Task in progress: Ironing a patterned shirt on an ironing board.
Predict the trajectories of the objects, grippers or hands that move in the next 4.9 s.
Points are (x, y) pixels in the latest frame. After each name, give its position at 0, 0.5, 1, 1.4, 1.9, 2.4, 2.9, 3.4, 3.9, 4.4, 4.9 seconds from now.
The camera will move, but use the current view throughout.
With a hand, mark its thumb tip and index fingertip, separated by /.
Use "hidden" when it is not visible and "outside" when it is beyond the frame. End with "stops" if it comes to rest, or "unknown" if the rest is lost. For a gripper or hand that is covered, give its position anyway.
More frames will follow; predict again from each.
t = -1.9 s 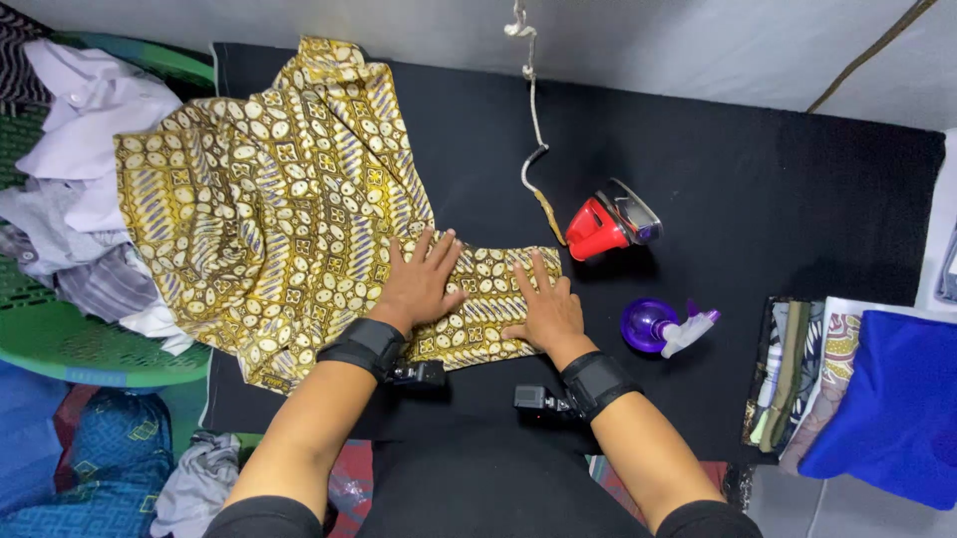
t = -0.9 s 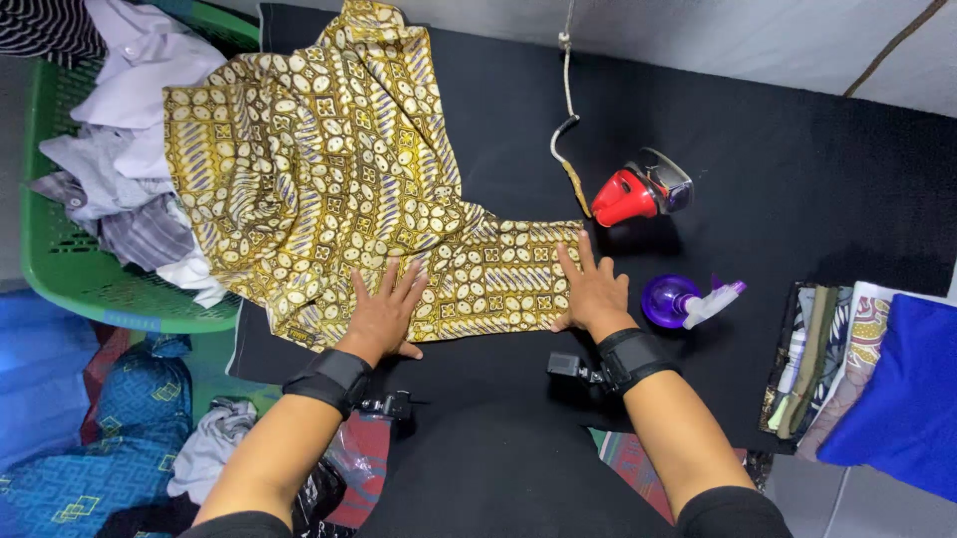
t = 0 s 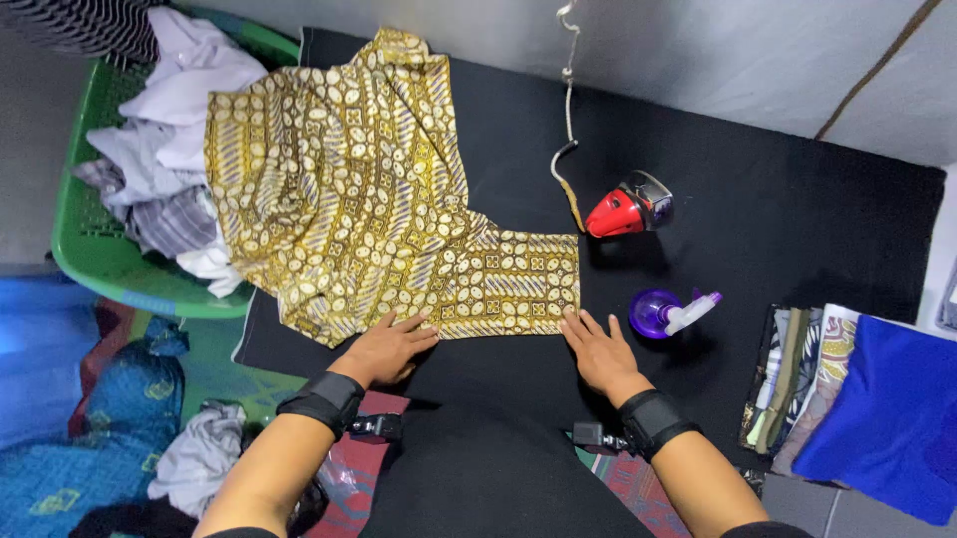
red clothes iron: (628, 208) (628, 208) (628, 208) (628, 208) (628, 208) (628, 208) (628, 208) (628, 208) (628, 208) (646, 205) (579, 321)
purple spray bottle: (664, 314) (664, 314) (657, 326) (604, 376) (629, 355) (602, 350) (670, 317) (682, 319) stops
left hand: (409, 363)/(434, 337) (419, 351)/(422, 339) (400, 323)/(398, 317) (407, 332)/(405, 325) (433, 332)/(432, 327) (453, 323)/(454, 318) (461, 307)/(460, 302) (475, 294)/(476, 287) (448, 307)/(444, 299) (436, 331)/(433, 301) (435, 329)/(433, 297)
right hand: (579, 347)/(563, 321) (635, 370)/(657, 353) (649, 312)/(702, 289) (590, 362)/(591, 331) (610, 345)/(618, 327) (582, 350)/(587, 329) (650, 312)/(695, 284) (661, 342)/(720, 290) (598, 275)/(634, 245) (606, 224)/(619, 223) (583, 309)/(581, 312)

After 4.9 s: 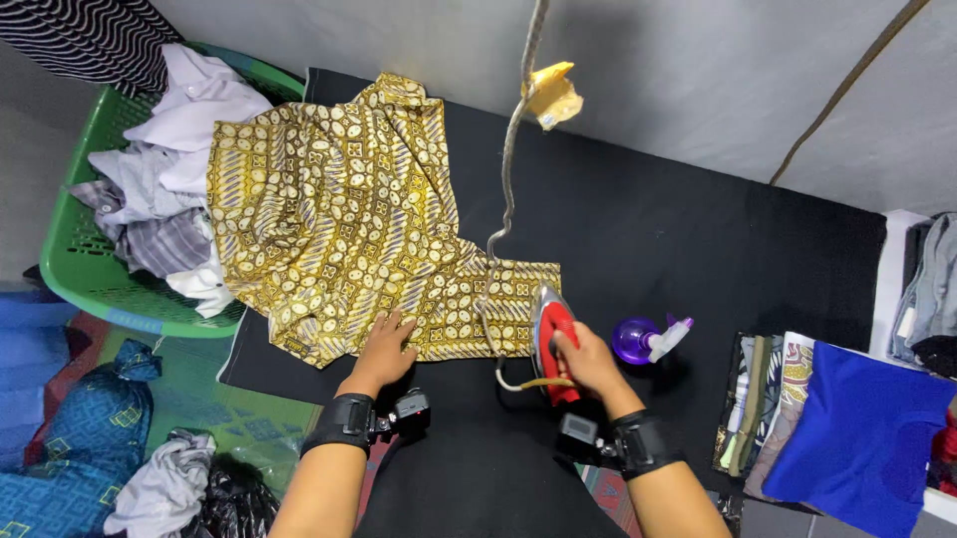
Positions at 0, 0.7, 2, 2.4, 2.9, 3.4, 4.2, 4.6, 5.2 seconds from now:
red clothes iron: (555, 344) (539, 326) (538, 324) (530, 314) (524, 317) (530, 326) (520, 301) (517, 305) (512, 303)
left hand: (415, 349)/(414, 317) (426, 308)/(426, 294) (458, 243)/(454, 240) (458, 275)/(455, 264) (421, 316)/(409, 322) (450, 259)/(447, 234) (449, 250)/(443, 251) (435, 277)/(421, 270) (406, 343)/(394, 350)
right hand: (559, 333)/(557, 337) (542, 312)/(551, 309) (535, 313)/(549, 310) (526, 300)/(541, 297) (520, 306)/(531, 296) (525, 319)/(537, 307) (513, 295)/(527, 288) (512, 298)/(526, 287) (504, 296)/(518, 287)

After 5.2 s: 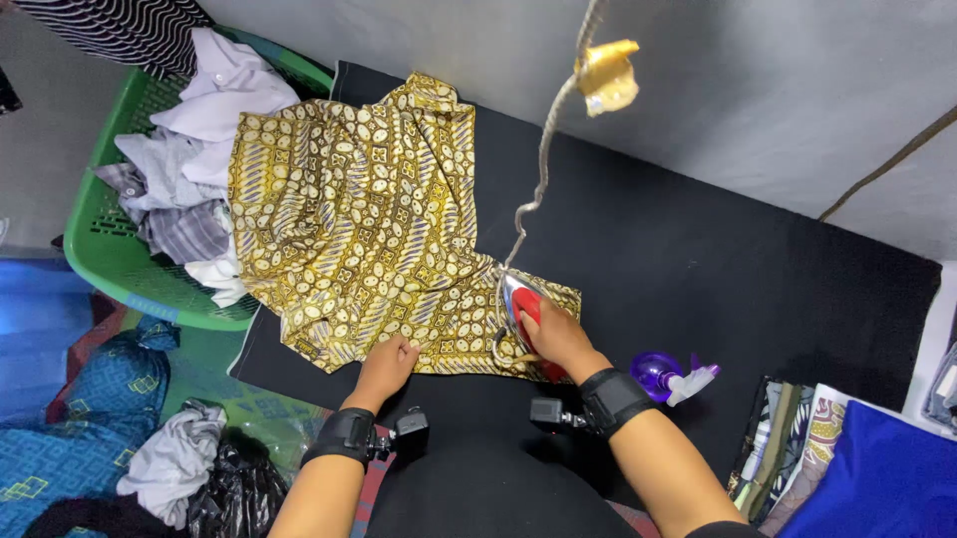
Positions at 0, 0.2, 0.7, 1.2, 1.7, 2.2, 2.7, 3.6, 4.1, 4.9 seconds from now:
red clothes iron: (528, 318) (517, 312) (537, 344) (516, 326) (527, 342) (513, 341) (504, 350) (514, 357) (512, 356) (524, 362)
left hand: (418, 349)/(405, 355) (419, 348)/(408, 351) (418, 360)/(405, 355) (422, 357)/(408, 351) (416, 350)/(407, 352) (417, 348)/(408, 350) (421, 338)/(407, 346) (411, 315)/(379, 291) (394, 310)/(392, 305) (405, 372)/(400, 343)
right hand: (521, 312)/(536, 303) (511, 305)/(528, 300) (531, 341)/(540, 323) (510, 323)/(522, 310) (518, 343)/(525, 327) (502, 348)/(508, 329) (491, 353)/(500, 340) (506, 370)/(521, 362) (507, 371)/(523, 362) (518, 379)/(530, 367)

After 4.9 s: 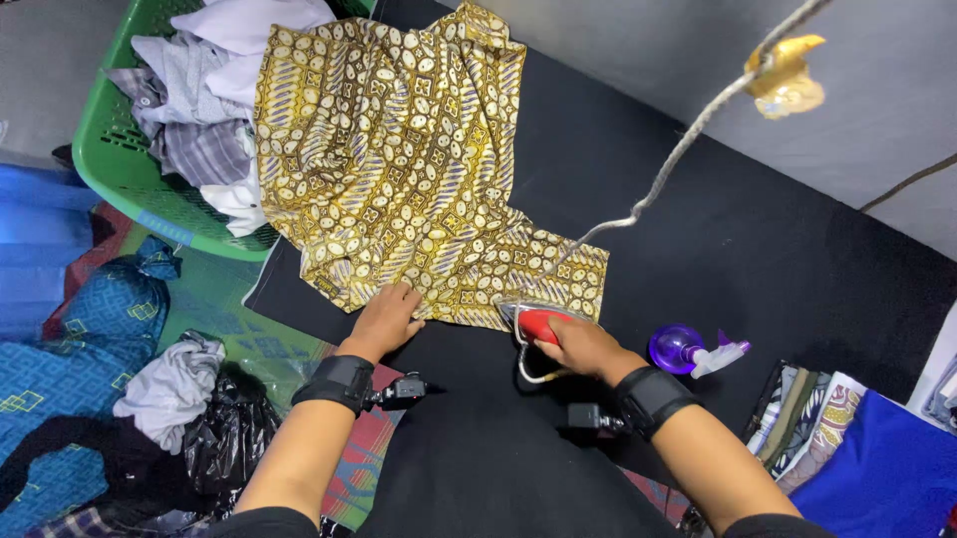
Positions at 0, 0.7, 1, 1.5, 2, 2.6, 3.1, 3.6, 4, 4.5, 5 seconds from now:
red clothes iron: (544, 327) (510, 326) (486, 318) (523, 323) (490, 293) (505, 300) (502, 307) (481, 297) (535, 313) (509, 270) (529, 300)
left hand: (421, 327)/(418, 298) (410, 322)/(400, 298) (408, 324)/(401, 296) (400, 328)/(399, 294) (410, 331)/(404, 290) (412, 335)/(402, 292) (412, 335)/(402, 292) (412, 335)/(402, 292) (437, 335)/(451, 290) (435, 347)/(464, 307) (434, 349)/(466, 311)
right hand: (538, 344)/(550, 333) (504, 344)/(516, 332) (477, 334)/(488, 320) (517, 337)/(527, 325) (480, 296)/(491, 283) (497, 306)/(509, 292) (495, 318)/(503, 305) (472, 307)/(484, 294) (528, 314)/(535, 299) (504, 265)/(518, 258) (523, 297)/(530, 284)

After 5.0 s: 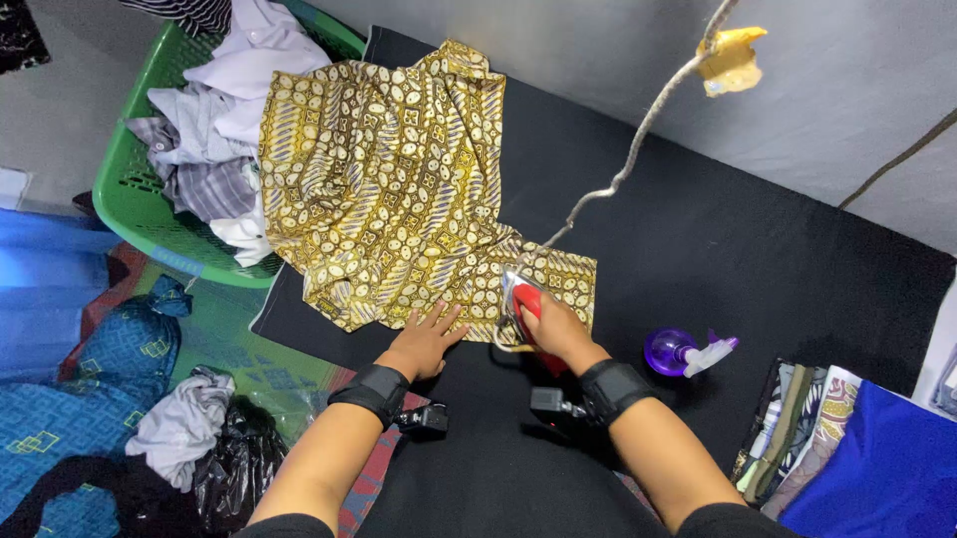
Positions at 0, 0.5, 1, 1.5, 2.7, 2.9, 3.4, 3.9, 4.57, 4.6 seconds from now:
red clothes iron: (529, 311) (541, 302) (530, 288) (537, 294) (536, 305) (521, 286) (587, 328) stops
left hand: (439, 363)/(469, 325) (440, 364)/(467, 326) (441, 367)/(467, 328) (441, 366)/(468, 328) (445, 369)/(467, 330) (446, 369)/(467, 330) (443, 362)/(465, 329) (510, 260)/(524, 242) (519, 238)/(509, 237) (519, 238)/(509, 237)
right hand: (523, 307)/(530, 296) (537, 295)/(549, 286) (523, 280)/(539, 278) (533, 284)/(544, 278) (531, 301)/(537, 284) (516, 281)/(529, 274) (585, 311)/(601, 316) (585, 319)/(595, 327) (578, 324)/(588, 318) (578, 323)/(588, 319)

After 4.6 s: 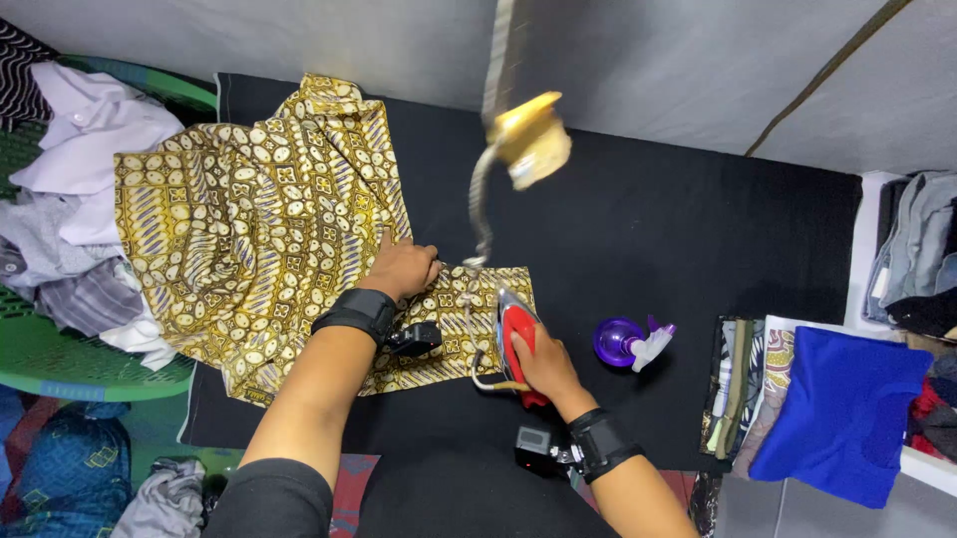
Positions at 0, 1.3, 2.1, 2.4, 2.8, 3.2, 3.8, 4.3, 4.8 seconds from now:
red clothes iron: (519, 341) (511, 316) (479, 299) (477, 314) (461, 291) (462, 306) (440, 317) (438, 308) (443, 306)
left hand: (436, 262)/(428, 261) (434, 263)/(424, 263) (390, 346)/(385, 336) (374, 388)/(343, 352) (385, 397)/(352, 345) (377, 404)/(356, 345) (370, 403)/(358, 344) stops
right hand: (513, 337)/(525, 327) (503, 314)/(522, 306) (471, 293)/(487, 282) (469, 308)/(483, 295) (452, 283)/(475, 277) (450, 293)/(473, 285) (436, 303)/(444, 314) (437, 284)/(438, 298) (440, 281)/(445, 294)

